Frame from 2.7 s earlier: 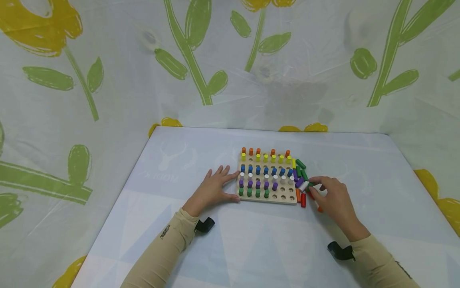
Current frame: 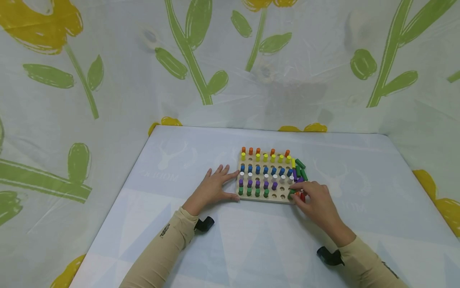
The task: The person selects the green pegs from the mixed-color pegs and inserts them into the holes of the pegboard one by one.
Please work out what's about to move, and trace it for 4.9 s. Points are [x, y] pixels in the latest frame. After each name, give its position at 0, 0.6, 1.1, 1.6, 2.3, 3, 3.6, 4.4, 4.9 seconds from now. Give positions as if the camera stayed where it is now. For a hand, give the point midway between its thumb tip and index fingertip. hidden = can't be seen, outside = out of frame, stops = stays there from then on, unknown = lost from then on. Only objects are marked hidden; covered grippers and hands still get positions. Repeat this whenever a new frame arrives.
green wooden peg: [291, 194] [286, 193] [280, 194] [276, 194] stops
right hand: [290, 193] [285, 194] [279, 194] [276, 195] [273, 195] [276, 196] [286, 191] [296, 187] [301, 183]

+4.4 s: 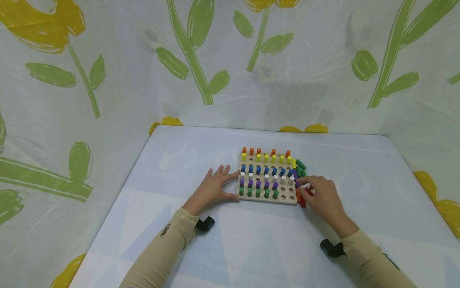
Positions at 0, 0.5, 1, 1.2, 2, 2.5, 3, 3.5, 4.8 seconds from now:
right hand: [297, 187] [302, 184] [307, 181] [307, 180] [304, 177] [304, 177] [304, 178] [306, 176] [306, 181]

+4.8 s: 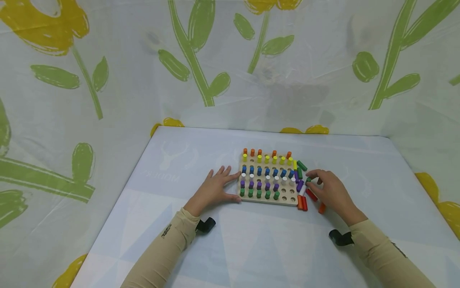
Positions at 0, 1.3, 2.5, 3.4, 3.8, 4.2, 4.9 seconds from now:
green wooden peg: [308, 180] [307, 181] [298, 187] [291, 193] [287, 196] stops
right hand: [307, 182] [305, 183] [297, 187] [289, 194] [286, 196] stops

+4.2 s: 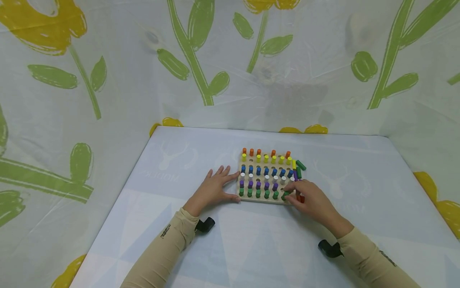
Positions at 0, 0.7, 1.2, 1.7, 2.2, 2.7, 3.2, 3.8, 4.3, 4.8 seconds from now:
right hand: [285, 197] [284, 197] [291, 192] [297, 185] [301, 181] [302, 179] [301, 175] [298, 173] stops

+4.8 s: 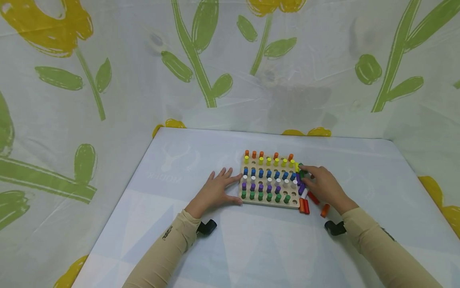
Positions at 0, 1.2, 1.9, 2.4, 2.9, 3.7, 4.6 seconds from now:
green wooden peg: [303, 174] [305, 176] [304, 177] [305, 176] [305, 178] [304, 180] [300, 189]
right hand: [300, 175] [307, 170] [305, 177] [304, 178] [305, 177] [303, 182] [298, 191]

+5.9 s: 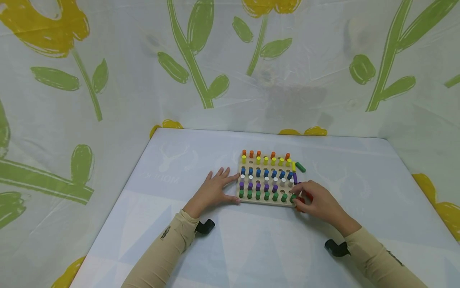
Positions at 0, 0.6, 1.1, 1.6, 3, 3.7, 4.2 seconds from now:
right hand: [292, 199] [295, 193] [299, 185] [302, 179] [305, 172] stops

